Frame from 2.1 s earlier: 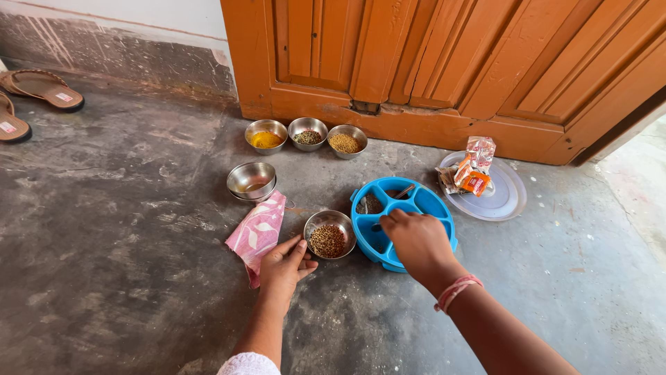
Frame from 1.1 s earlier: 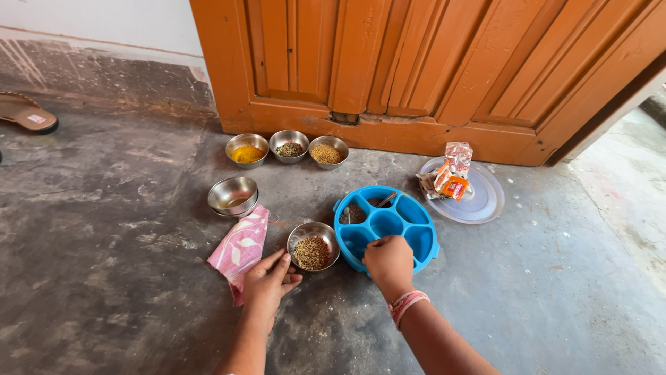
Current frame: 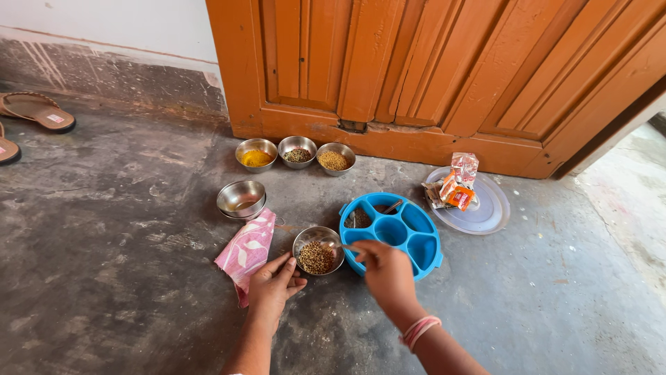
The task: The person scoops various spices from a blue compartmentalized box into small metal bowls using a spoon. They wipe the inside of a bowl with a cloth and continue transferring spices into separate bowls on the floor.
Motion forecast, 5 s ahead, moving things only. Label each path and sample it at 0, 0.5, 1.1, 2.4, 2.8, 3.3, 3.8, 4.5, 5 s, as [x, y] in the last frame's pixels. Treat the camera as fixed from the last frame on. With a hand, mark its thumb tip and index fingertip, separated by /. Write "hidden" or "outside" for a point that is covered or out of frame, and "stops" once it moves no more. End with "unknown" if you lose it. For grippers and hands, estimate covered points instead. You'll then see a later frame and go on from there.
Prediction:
small metal spoon: [341, 246] [374, 233] [366, 253] [359, 244] [334, 248] [373, 241] [374, 244] [377, 252] [370, 251]
right hand: [365, 252]/[355, 242] [394, 236]/[387, 230] [374, 258]/[370, 255] [381, 254]/[373, 252] [355, 266]/[340, 249] [394, 251]/[382, 234] [397, 251]/[382, 237] [391, 253]/[379, 246] [398, 246]/[387, 249]

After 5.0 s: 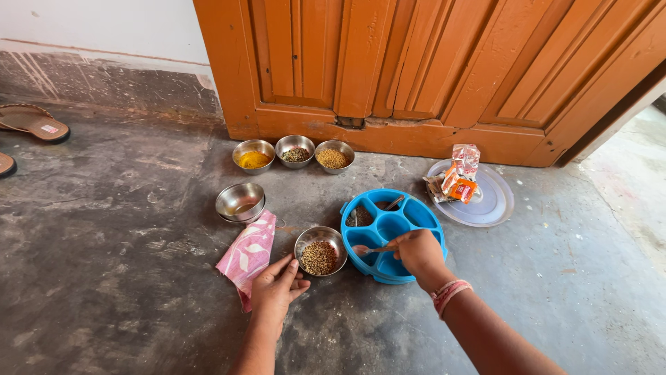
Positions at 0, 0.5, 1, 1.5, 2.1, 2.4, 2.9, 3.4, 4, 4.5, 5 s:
blue compartment spice box: [392, 234] [392, 234] [392, 234] [396, 226] [320, 174] [287, 165] [283, 173] [306, 173] [309, 168] stops
small metal spoon: [373, 250] [355, 233] [456, 221] [450, 225] [367, 158] [305, 167] [284, 176] [298, 197] [318, 205] [330, 205] [319, 213]
left hand: [295, 262]/[295, 256] [294, 263]/[296, 255] [309, 214]/[307, 207] [356, 204]/[343, 206] [277, 174]/[273, 169] [247, 174]/[248, 169] [250, 186]/[247, 181] [269, 186]/[266, 179] [274, 189]/[271, 182] [278, 191]/[273, 183] [280, 193]/[274, 183]
right hand: [401, 244]/[389, 247] [385, 234]/[370, 222] [463, 232]/[460, 228] [456, 241]/[454, 243] [393, 174]/[388, 170] [340, 171]/[333, 158] [315, 196]/[295, 175] [324, 209]/[309, 190] [350, 207]/[326, 192] [364, 207]/[346, 193] [343, 235]/[332, 209]

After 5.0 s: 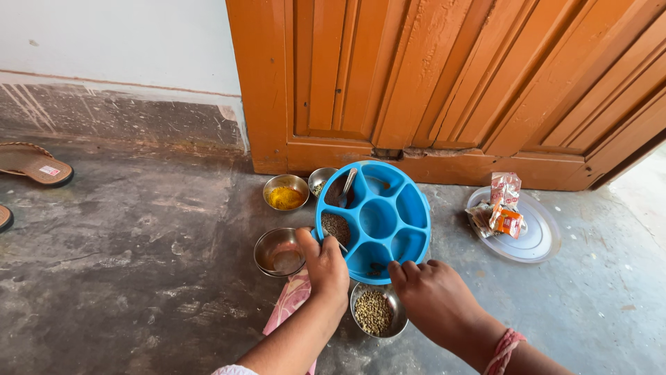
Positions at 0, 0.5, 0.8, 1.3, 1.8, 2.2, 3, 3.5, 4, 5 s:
small metal spoon: [382, 269] [374, 268] [368, 265] [386, 267] [399, 281] [400, 278] [402, 271] [378, 263] [386, 264] hidden
right hand: [413, 295]/[397, 264] [407, 263]/[395, 261] [399, 265]/[388, 266] [425, 270]/[413, 271] [442, 303]/[421, 280] [398, 286]/[383, 263] [450, 277]/[421, 260] [406, 290]/[390, 261] [425, 261]/[404, 254] [403, 284]/[381, 266]

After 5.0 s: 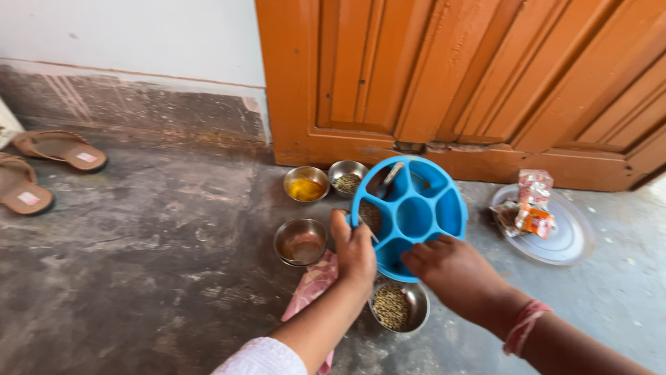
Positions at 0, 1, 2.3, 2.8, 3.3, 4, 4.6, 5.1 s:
blue compartment spice box: [410, 217] [405, 218] [407, 220] [400, 216] [399, 209] [475, 225] [515, 293] [526, 298]
small metal spoon: hidden hidden [402, 270] [425, 291] [412, 294] [390, 297] [390, 297] [400, 297]
left hand: [363, 228]/[357, 219] [359, 230]/[355, 222] [359, 230]/[355, 219] [353, 227]/[348, 219] [347, 219]/[339, 210] [437, 244]/[411, 232] [482, 310]/[458, 294] [450, 299]/[440, 289]
right hand: [428, 276]/[405, 257] [425, 282]/[404, 259] [438, 284]/[408, 259] [459, 295]/[445, 277] [443, 299]/[437, 286] [533, 246]/[519, 246] [567, 318]/[556, 314] [546, 274]/[540, 258]

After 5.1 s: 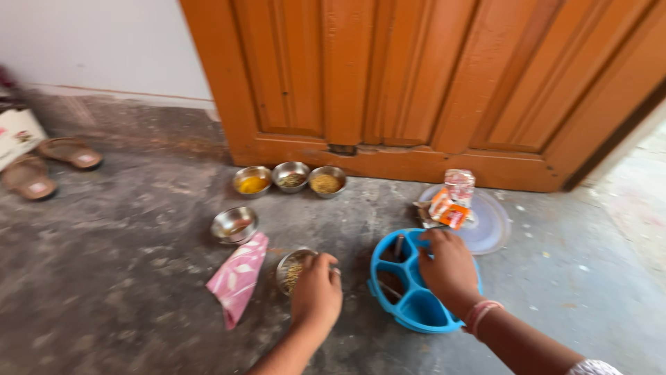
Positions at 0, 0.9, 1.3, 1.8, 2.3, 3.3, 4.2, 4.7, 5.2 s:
small metal spoon: [318, 275] [326, 273] [376, 245] [406, 284] [415, 287] stops
steel bowl of coriander seeds: [297, 271] [304, 272] [317, 262] [350, 249] [365, 239] [372, 205] [364, 183] stops
left hand: [336, 270]/[331, 262] [289, 284]/[277, 266] [303, 272]/[297, 256] [334, 259]/[325, 241] [351, 246]/[345, 234] [357, 261]/[348, 230] [358, 265]/[347, 234] [354, 259]/[348, 231] [282, 217]/[302, 222]
right hand: [422, 250]/[423, 238] [346, 281]/[343, 273] [402, 252]/[398, 252] [428, 277]/[431, 281] [384, 239]/[384, 232] [391, 211]/[394, 211] [373, 196]/[378, 198] [355, 216]/[354, 219] [301, 218]/[294, 222]

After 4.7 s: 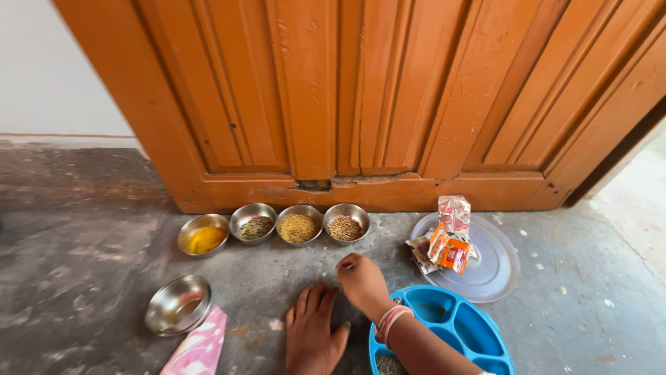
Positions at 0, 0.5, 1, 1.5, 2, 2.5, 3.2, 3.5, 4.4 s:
blue compartment spice box: [439, 340] [439, 340] [439, 340] [439, 340] [439, 340] [439, 340] [439, 340] [443, 347] [421, 337]
empty steel bowl: [178, 303] [178, 303] [178, 303] [182, 291] [281, 332] [319, 353] [326, 361] stops
left hand: [345, 324]/[334, 287] [248, 287]/[276, 282] [228, 299]/[213, 271] [196, 304]/[202, 298] [284, 373]/[296, 355] outside [376, 351]/[364, 339] [387, 358]/[374, 357] outside
right hand: [341, 266]/[339, 268] [273, 294]/[264, 291] [281, 338]/[286, 320] [302, 343]/[297, 338] [342, 336]/[330, 318] [359, 348]/[348, 327] [431, 349]/[437, 332] outside/[434, 356] [424, 374]/[422, 367]

